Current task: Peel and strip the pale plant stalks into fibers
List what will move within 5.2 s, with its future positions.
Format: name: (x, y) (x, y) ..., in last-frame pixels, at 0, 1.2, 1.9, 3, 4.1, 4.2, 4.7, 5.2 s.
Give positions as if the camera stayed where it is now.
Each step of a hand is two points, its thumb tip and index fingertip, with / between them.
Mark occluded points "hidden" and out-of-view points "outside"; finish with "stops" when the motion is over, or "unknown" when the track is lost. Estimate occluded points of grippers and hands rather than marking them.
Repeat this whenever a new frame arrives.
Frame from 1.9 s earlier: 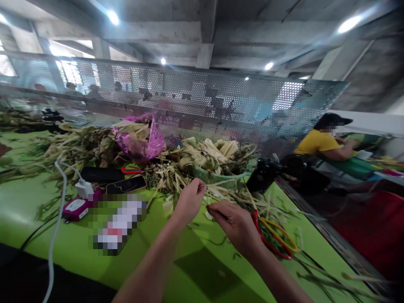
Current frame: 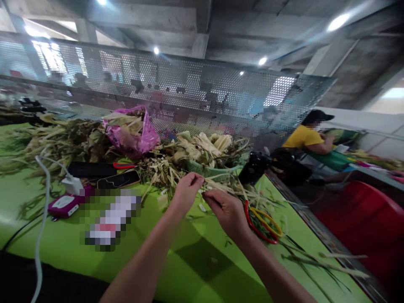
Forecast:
bundle of pale plant strips: (205, 185) (216, 192) (219, 193) (214, 191) (211, 195) (211, 196) (211, 205) (212, 202)
left hand: (203, 179)/(203, 183) (210, 188)/(214, 188) (213, 192)/(213, 195) (215, 199)/(213, 196) (216, 198)/(212, 193) (214, 198)/(212, 194) (208, 197)/(216, 195) (210, 194)/(217, 193)
right hand: (206, 198)/(202, 200) (214, 193)/(211, 189) (224, 191)/(234, 203) (220, 197)/(218, 200) (219, 197)/(216, 194) (218, 197)/(215, 195) (219, 201)/(217, 200) (221, 198)/(215, 192)

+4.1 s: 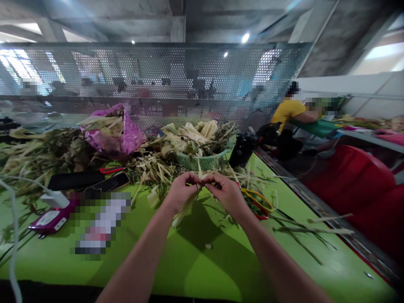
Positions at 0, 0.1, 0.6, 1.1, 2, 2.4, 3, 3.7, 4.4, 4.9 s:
bundle of pale plant strips: (198, 184) (198, 185) (200, 194) (200, 191) (199, 187) (199, 183) (197, 190) (206, 194) stops
left hand: (203, 186)/(199, 183) (202, 187)/(200, 183) (196, 187)/(204, 183) (198, 183)/(204, 181) (195, 182)/(199, 182) (196, 177)/(194, 180) (196, 176)/(194, 179) (204, 187)/(202, 184) (202, 178)/(198, 180) (204, 181)/(201, 182)
right hand: (206, 185)/(204, 183) (206, 185)/(203, 184) (208, 188)/(205, 188) (208, 186)/(202, 181) (207, 180)/(209, 182) (209, 183)/(211, 187) (205, 181)/(208, 185) (204, 182)/(207, 188) (215, 175)/(216, 176) (205, 185)/(204, 184)

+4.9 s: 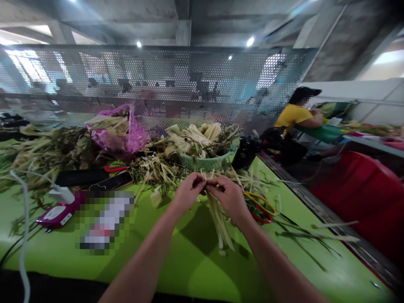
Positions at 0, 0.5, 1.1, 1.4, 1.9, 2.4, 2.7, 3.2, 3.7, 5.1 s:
bundle of pale plant strips: (210, 194) (210, 196) (209, 195) (209, 196) (209, 193) (209, 194) (210, 194) (209, 192) (206, 187) (205, 186)
left hand: (207, 182)/(204, 183) (207, 182)/(204, 183) (206, 181)/(202, 182) (208, 182)/(204, 183) (204, 187)/(202, 181) (206, 185)/(205, 185) (210, 189)/(206, 189) (207, 182)/(206, 187) (196, 177)/(192, 180) (210, 182)/(206, 184)
right hand: (208, 186)/(207, 185) (207, 186)/(207, 186) (206, 186)/(205, 182) (207, 186)/(206, 186) (209, 183)/(210, 187) (210, 183)/(210, 185) (210, 183)/(211, 186) (209, 183)/(210, 187) (214, 181)/(222, 189) (212, 181)/(212, 180)

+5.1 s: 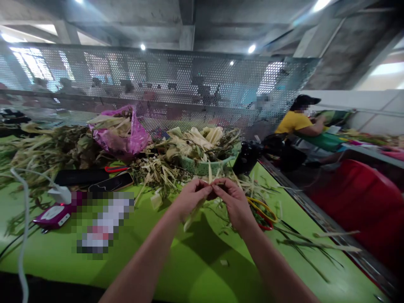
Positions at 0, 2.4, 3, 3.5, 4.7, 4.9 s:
bundle of pale plant strips: (207, 190) (183, 179) (183, 178) hidden (198, 181) (198, 177)
scissors with red and yellow handles: (258, 211) (245, 213) (217, 209) (213, 203) (256, 215) (262, 217)
left hand: (212, 186)/(207, 189) (187, 171)/(186, 176) (187, 171)/(187, 175) unknown
right hand: (214, 185)/(214, 184) (246, 221)/(235, 198) (208, 212)/(209, 194) (207, 204)/(209, 191) (208, 187)/(204, 183) (205, 187)/(204, 187)

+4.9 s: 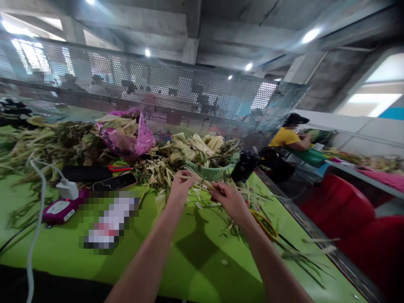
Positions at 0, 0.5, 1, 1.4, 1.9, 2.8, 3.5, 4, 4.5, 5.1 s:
bundle of pale plant strips: (203, 181) (214, 188) (205, 184) (201, 193) (204, 195) (200, 198) (208, 202) (200, 200) (199, 201) (202, 207)
left hand: (195, 176)/(191, 174) (208, 196)/(210, 195) (204, 194)/(207, 201) (202, 205)/(203, 209) (203, 205)/(205, 208) (202, 204)/(202, 208) (210, 209)/(209, 214) (202, 203)/(202, 204) (203, 203)/(202, 205) (203, 201)/(206, 200)
right hand: (210, 191)/(208, 191) (221, 196)/(217, 196) (232, 186)/(235, 177) (220, 191)/(217, 191) (216, 195)/(217, 196) (210, 201)/(208, 197) (216, 200)/(216, 195) (208, 206)/(209, 205) (220, 198)/(228, 189) (202, 211)/(194, 209)

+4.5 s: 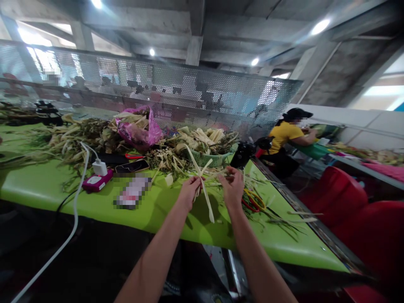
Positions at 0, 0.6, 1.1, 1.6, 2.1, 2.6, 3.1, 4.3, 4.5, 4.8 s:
right hand: (218, 175)/(225, 169) (203, 183)/(197, 182) (209, 184)/(206, 176) (212, 179)/(204, 177) (210, 182)/(210, 175) (206, 184)/(204, 184) (204, 186)/(202, 186) (195, 192)/(191, 185) (201, 188)/(200, 187) (206, 182)/(207, 182)

